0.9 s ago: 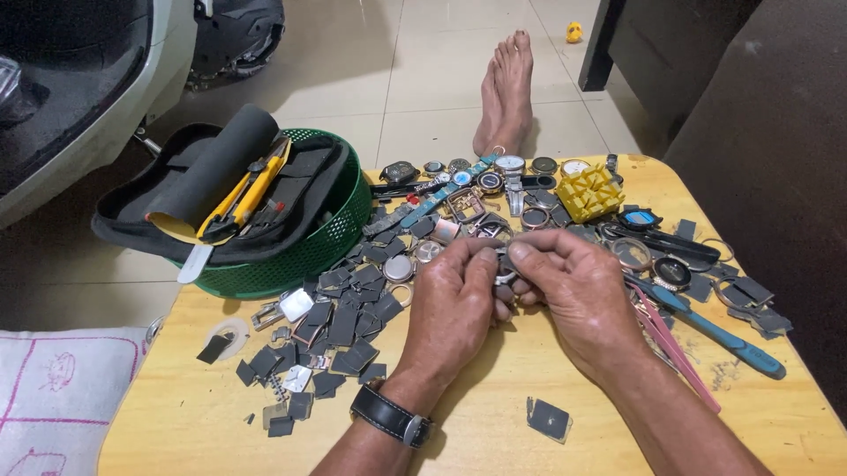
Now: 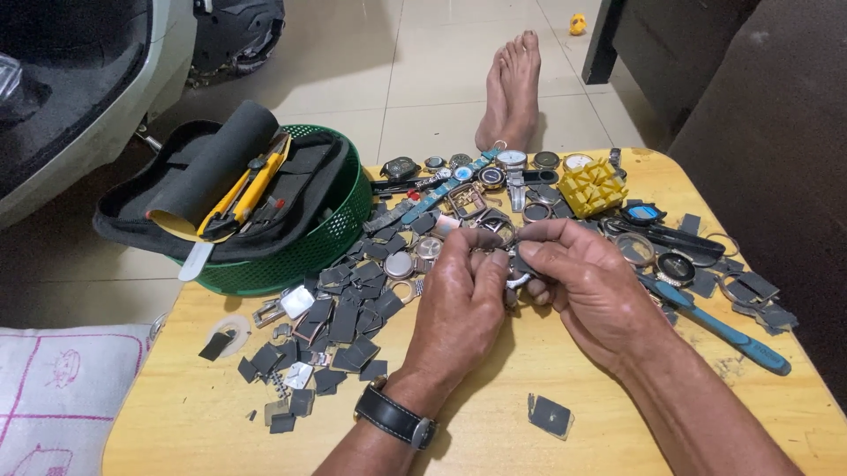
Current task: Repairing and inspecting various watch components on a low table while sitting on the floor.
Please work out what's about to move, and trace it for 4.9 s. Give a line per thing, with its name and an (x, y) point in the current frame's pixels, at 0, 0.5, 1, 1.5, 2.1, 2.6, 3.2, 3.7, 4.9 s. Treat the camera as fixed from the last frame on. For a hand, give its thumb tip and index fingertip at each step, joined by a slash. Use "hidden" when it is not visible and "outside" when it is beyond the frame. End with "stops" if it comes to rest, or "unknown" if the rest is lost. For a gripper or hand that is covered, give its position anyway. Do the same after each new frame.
small silver watch case: (516, 268) (499, 263) (503, 257) (510, 265) (511, 261) (502, 262) (500, 261) (503, 263) (400, 219)
small dark sandpaper piece: (521, 264) (507, 280) (507, 279) (514, 259) (520, 264) (506, 281) (502, 281) (507, 272) hidden
left hand: (491, 256)/(495, 242) (475, 248)/(480, 234) (483, 253)/(494, 250) (488, 260)/(500, 250) (488, 255)/(498, 250) (475, 251)/(488, 245) (474, 249)/(490, 246) (480, 251)/(500, 248) (384, 215)/(401, 231)
right hand: (523, 243)/(520, 230) (504, 258)/(510, 235) (511, 256)/(523, 239) (525, 247)/(535, 235) (529, 249)/(539, 234) (514, 260)/(524, 237) (511, 261)/(522, 240) (513, 256)/(519, 242) (509, 259)/(516, 244)

